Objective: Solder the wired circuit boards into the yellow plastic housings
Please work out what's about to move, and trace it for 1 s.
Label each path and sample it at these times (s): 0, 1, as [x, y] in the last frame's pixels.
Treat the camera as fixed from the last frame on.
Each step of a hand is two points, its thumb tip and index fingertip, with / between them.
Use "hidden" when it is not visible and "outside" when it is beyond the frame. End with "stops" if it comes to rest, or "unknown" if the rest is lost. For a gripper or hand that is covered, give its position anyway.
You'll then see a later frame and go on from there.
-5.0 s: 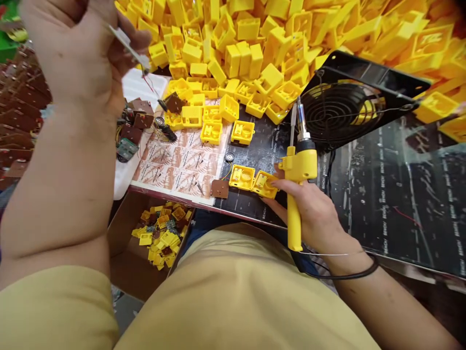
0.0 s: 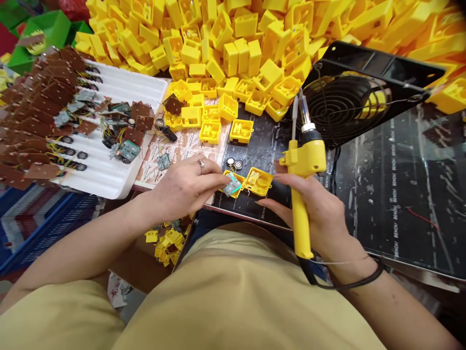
yellow soldering gun: [302, 170] [336, 223]
left hand: [223, 187]/[230, 184] [248, 177]/[244, 180]
right hand: [263, 200]/[272, 180] [332, 238]/[349, 206]

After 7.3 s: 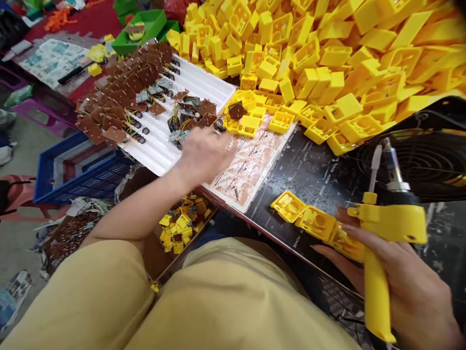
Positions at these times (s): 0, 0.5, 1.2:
yellow soldering gun: [382, 233] [359, 217] [315, 196]
yellow plastic housing: [348, 243] [339, 239] [350, 239]
wired circuit board: [209, 165] [207, 175] [244, 199]
left hand: [246, 157]/[233, 150] [210, 164]/[211, 148] [244, 201]/[240, 198]
right hand: [319, 240]/[351, 212] [304, 231]/[330, 205] [269, 220]/[283, 199]

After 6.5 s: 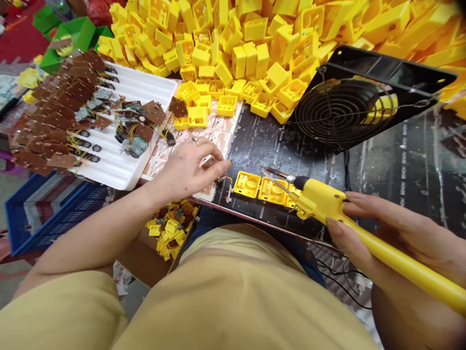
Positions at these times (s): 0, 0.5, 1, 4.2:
yellow soldering gun: hidden hidden [319, 177] [341, 185]
yellow plastic housing: [295, 198] [295, 198] [293, 196] [308, 196]
left hand: [227, 163]/[219, 164] [230, 169]/[230, 167] [239, 178]/[232, 179] [241, 185]/[233, 189]

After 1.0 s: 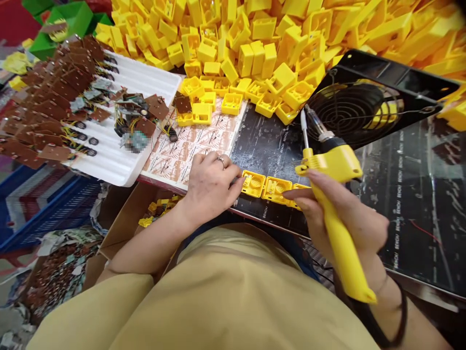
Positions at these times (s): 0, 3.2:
yellow soldering gun: [329, 177] [352, 185]
yellow plastic housing: [301, 195] [318, 196]
left hand: [244, 177]/[236, 178] [246, 184]/[237, 187]
right hand: [290, 196]/[289, 178] [318, 219]/[329, 188]

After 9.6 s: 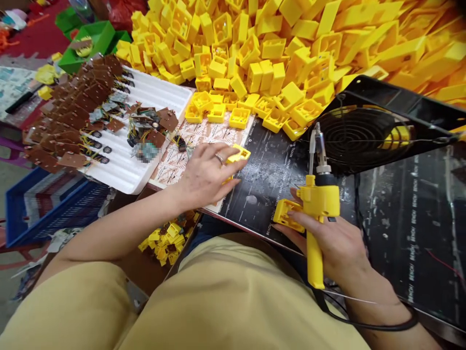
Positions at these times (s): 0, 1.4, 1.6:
yellow soldering gun: [317, 209] [323, 204] [286, 190]
yellow plastic housing: [237, 156] [259, 201] [258, 199]
left hand: [239, 181]/[246, 163] [234, 191]/[243, 168] [218, 186]/[230, 169]
right hand: [284, 223]/[286, 214] [279, 227]/[292, 209] [256, 217]/[264, 202]

